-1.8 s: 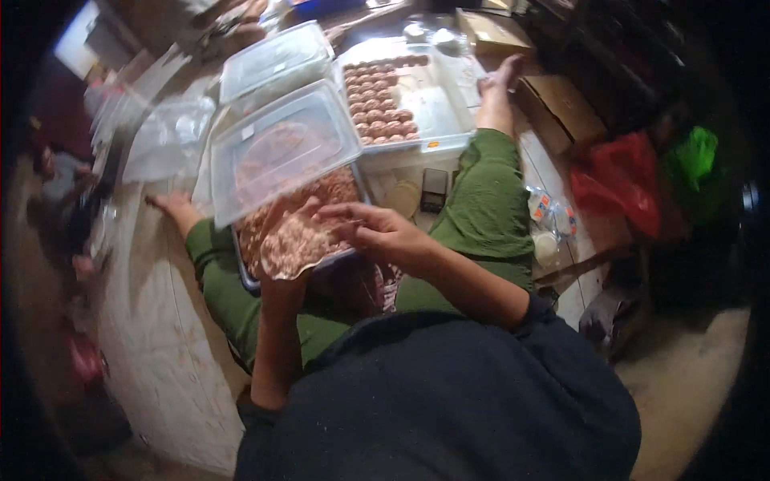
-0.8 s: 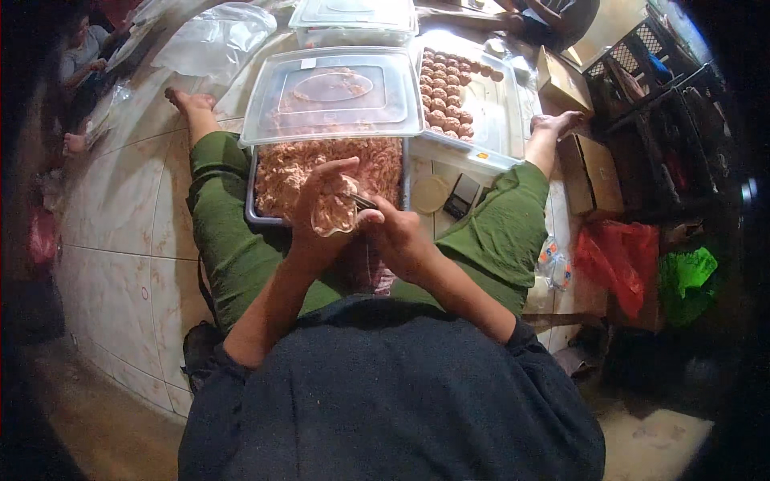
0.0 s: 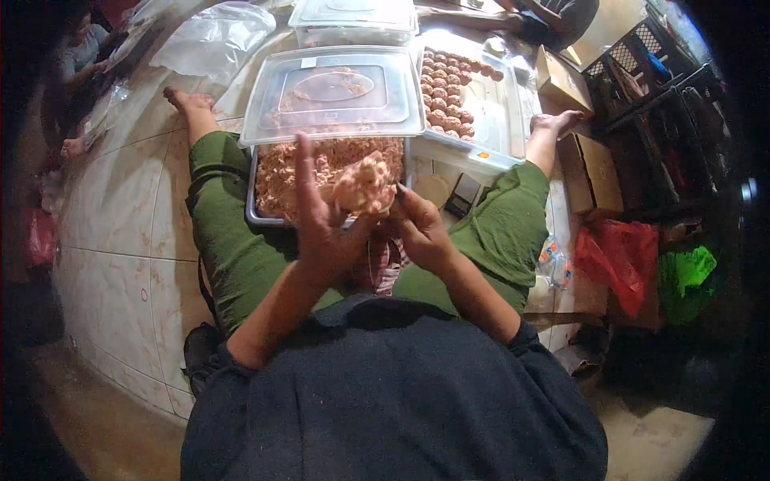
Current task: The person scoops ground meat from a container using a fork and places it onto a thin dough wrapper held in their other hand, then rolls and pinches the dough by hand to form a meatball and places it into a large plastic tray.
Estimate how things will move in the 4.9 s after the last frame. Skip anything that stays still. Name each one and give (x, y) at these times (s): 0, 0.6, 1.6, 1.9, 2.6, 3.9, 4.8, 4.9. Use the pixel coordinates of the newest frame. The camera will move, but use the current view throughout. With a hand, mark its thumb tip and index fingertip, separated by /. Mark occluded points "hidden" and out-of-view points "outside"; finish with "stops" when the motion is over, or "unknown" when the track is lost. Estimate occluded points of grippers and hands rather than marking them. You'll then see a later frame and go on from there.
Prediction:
metal fork: (395, 190) (374, 197) (343, 215) (356, 205) (360, 214) (345, 210) (355, 215) (357, 214)
meatball with thin wrapper: (365, 186) (341, 210) (319, 215) (330, 203) (334, 213) (327, 214) stops
left hand: (381, 203)/(307, 138) (393, 226)/(330, 141) (376, 223)/(297, 142) (374, 206)/(303, 134) (359, 205)/(344, 199) (360, 221)/(349, 209) (353, 219)/(344, 204) (352, 221)/(343, 208)
right hand: (386, 206)/(375, 187) (375, 217)/(368, 199) (344, 238)/(348, 226) (362, 223)/(357, 209) (374, 226)/(374, 208) (375, 220)/(363, 210) (373, 227)/(377, 218) (373, 227)/(377, 218)

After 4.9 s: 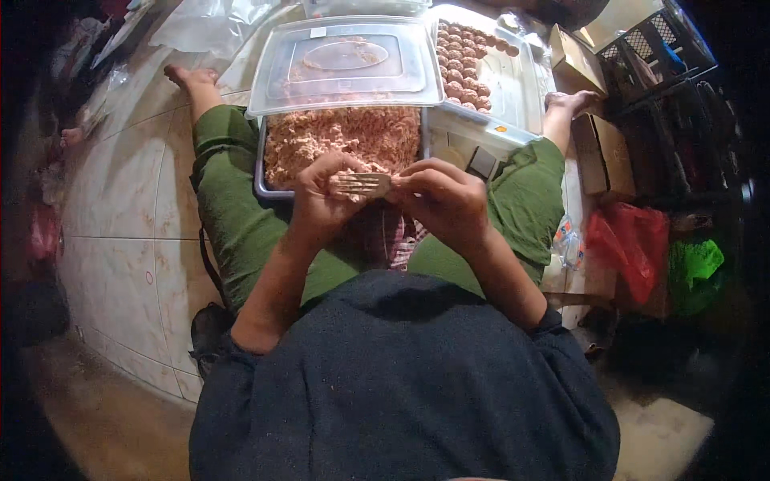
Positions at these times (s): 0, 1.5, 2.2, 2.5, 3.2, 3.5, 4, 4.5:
metal fork: (379, 184) (383, 176) (373, 188) (372, 192) (374, 189) (366, 197) (392, 174) (362, 191)
left hand: (373, 191)/(363, 178) (368, 194)/(362, 179) (372, 196)/(366, 175) (368, 195)/(358, 183) (369, 197)/(355, 154) (371, 200)/(363, 184) (375, 197)/(347, 134) (380, 201)/(361, 147)
right hand: (396, 198)/(401, 188) (403, 187)/(406, 177) (395, 194)/(394, 186) (394, 199)/(395, 188) (397, 196)/(392, 187) (395, 203)/(388, 189) (418, 183)/(415, 174) (390, 197)/(387, 182)

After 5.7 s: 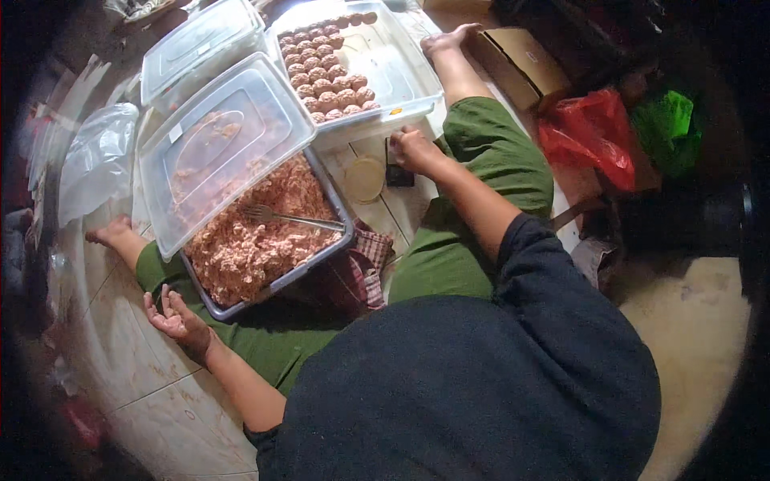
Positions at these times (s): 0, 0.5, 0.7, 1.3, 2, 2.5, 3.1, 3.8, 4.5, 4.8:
left hand: (172, 296)/(151, 296) (175, 291)/(158, 289) (175, 291)/(167, 289) (172, 287)/(161, 284) (176, 294)/(164, 290) (153, 294)/(150, 285) (160, 289)/(156, 280) (163, 285)/(157, 275) stops
right hand: (400, 159)/(396, 148) (404, 162)/(399, 129) (426, 164)/(415, 125) (426, 170)/(414, 137) (400, 119)/(408, 124) (369, 48)/(370, 33) (369, 41)/(369, 26) (371, 46)/(372, 37) (366, 43)/(369, 32) (368, 47)/(365, 43)

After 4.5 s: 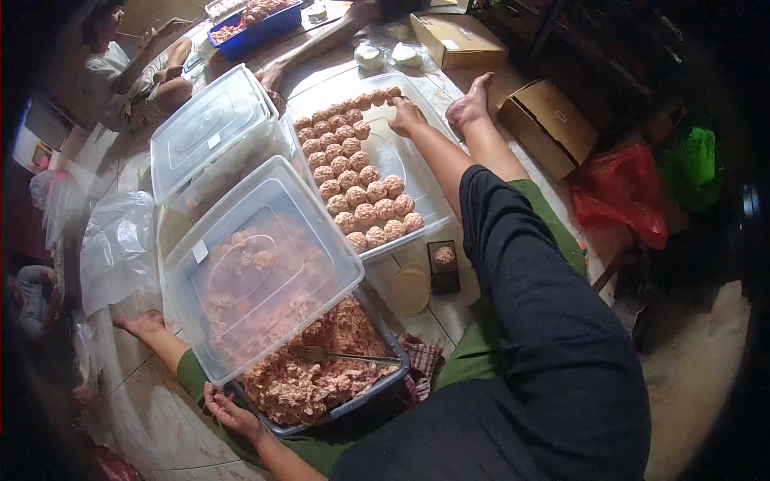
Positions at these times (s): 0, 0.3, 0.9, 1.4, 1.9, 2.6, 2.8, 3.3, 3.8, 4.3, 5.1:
metal fork: (345, 356) (345, 356) (345, 356) (345, 356) (345, 356) (344, 361) (354, 407) (350, 451) (347, 413) (337, 418) (318, 363)
meatball: (393, 94) (393, 94) (390, 165) (384, 300) (304, 437) (311, 452) (310, 448) (321, 444) (305, 448) (314, 428) (359, 351)
left hand: (214, 397)/(208, 385) (214, 397)/(208, 385) (214, 398)/(205, 388) (337, 383)/(311, 351) (348, 425)/(295, 399) (347, 444)/(319, 442) (347, 448)/(286, 434) (357, 444)/(336, 439) (343, 438)/(271, 438) (341, 425)/(316, 421) (300, 413)/(248, 379)
right hand: (390, 120)/(391, 105) (393, 126)/(388, 119) (391, 106)/(399, 79) (394, 309)/(352, 239) (378, 348)/(355, 315) (387, 367)/(362, 356) (405, 420)/(376, 404) (398, 449)/(372, 461) (400, 429)/(377, 430) (381, 429)/(360, 429) (367, 367)/(335, 325)

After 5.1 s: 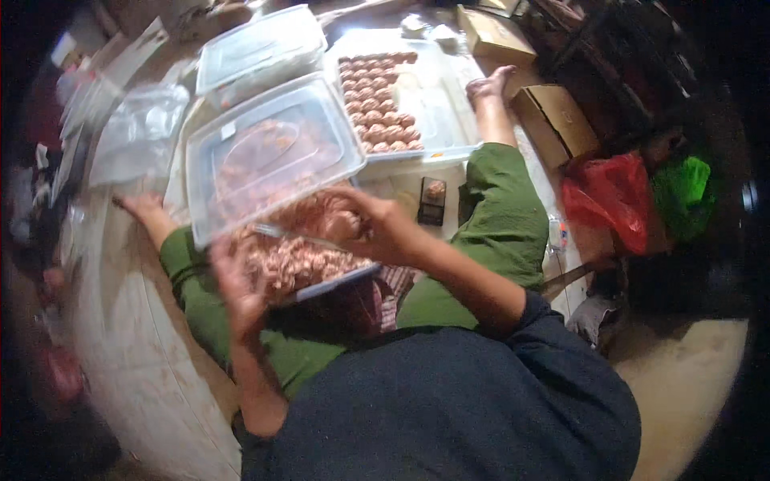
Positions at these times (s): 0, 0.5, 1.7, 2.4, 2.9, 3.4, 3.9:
meatball: (345, 225) (413, 92) (406, 80) (397, 84) stops
left hand: (271, 275)/(233, 235) (170, 278)/(156, 278) (173, 272)/(161, 270) (168, 285)/(158, 286) (185, 287)/(173, 284) (185, 287)/(167, 285) (189, 270)/(177, 267)
right hand: (347, 242)/(333, 188) (405, 101)/(416, 74) (404, 94)/(407, 63) (433, 188)/(432, 182) (433, 179)/(430, 177) (417, 203)/(417, 188) (423, 200)/(423, 190)

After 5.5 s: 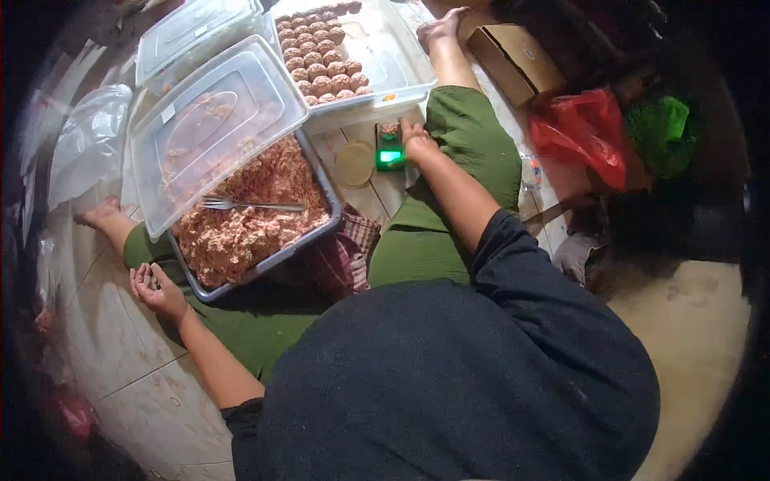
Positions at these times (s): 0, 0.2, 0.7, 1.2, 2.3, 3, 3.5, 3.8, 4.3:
meatball with thin wrapper: (389, 129) (389, 129) (389, 129) (389, 129) (387, 131) (406, 124) (397, 127) (380, 126) (221, 285)
left hand: (152, 266)/(145, 268) (156, 265)/(153, 269) (152, 268)/(143, 265) (154, 265)/(152, 270) (152, 268)/(148, 266) (152, 264)/(148, 265) (152, 269)/(143, 268) (158, 272)/(138, 271) (258, 276)/(220, 232)
right hand: (397, 157)/(401, 120) (394, 156)/(400, 119) (406, 135)/(400, 106) (404, 138)/(397, 111) (388, 124)/(379, 116) (405, 135)/(395, 119) (395, 140)/(386, 121) (384, 139)/(376, 110) (250, 223)/(219, 185)

